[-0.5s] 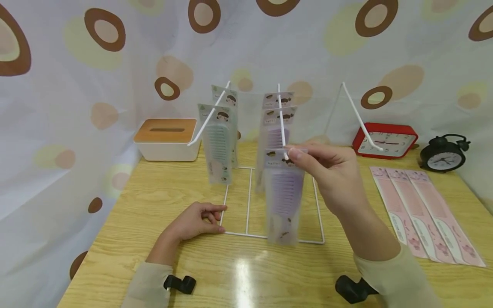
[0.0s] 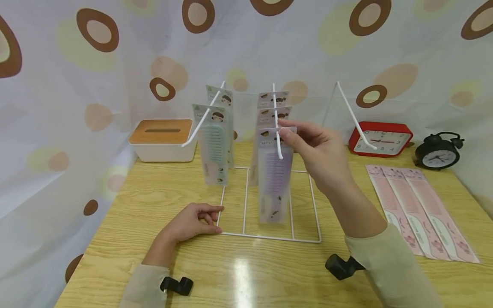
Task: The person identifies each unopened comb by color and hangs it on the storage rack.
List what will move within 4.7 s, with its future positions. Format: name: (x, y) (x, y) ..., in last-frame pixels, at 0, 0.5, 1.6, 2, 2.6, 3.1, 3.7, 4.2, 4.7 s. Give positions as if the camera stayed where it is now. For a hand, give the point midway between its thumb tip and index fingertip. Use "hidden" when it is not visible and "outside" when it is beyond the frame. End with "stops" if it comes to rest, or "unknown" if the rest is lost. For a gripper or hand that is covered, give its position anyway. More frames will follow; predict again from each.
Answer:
purple comb in clear packaging: (275, 176) (268, 168) stops
pink comb in clear packaging: (394, 209) (394, 209) (394, 209) (394, 209) (394, 209) (387, 206) (382, 217) (378, 207) (376, 208)
right hand: (283, 130) (289, 139) (336, 161) (362, 161) (367, 167) (370, 163) (375, 164) (392, 151) (400, 159)

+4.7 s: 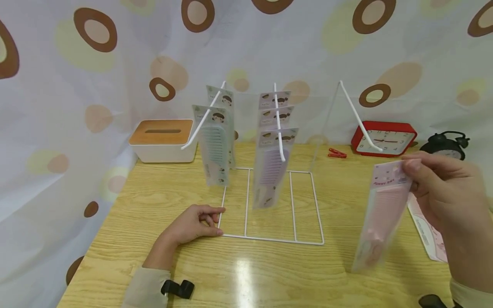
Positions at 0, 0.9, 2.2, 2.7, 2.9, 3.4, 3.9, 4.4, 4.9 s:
pink comb in clear packaging: (383, 216) (366, 213) (338, 137) (327, 132) stops
right hand: (405, 161) (384, 142) (354, 94) (367, 108) (376, 121) (392, 151) (392, 169) (392, 172) (401, 167)

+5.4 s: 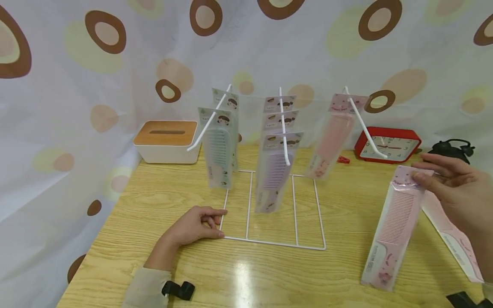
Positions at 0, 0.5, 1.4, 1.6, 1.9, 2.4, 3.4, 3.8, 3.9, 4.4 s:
pink comb in clear packaging: (397, 227) (385, 214) (359, 198) (350, 179) (344, 162) (342, 152) (335, 146) stops
right hand: (416, 164) (418, 163) (386, 137) (377, 126) (370, 113) (364, 103) (386, 125) (393, 155) (397, 166) (408, 184)

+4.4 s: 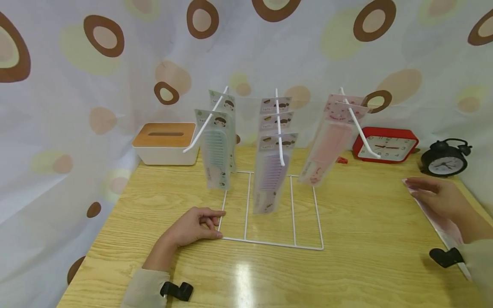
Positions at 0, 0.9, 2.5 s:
pink comb in clear packaging: (444, 226) (429, 235) hidden

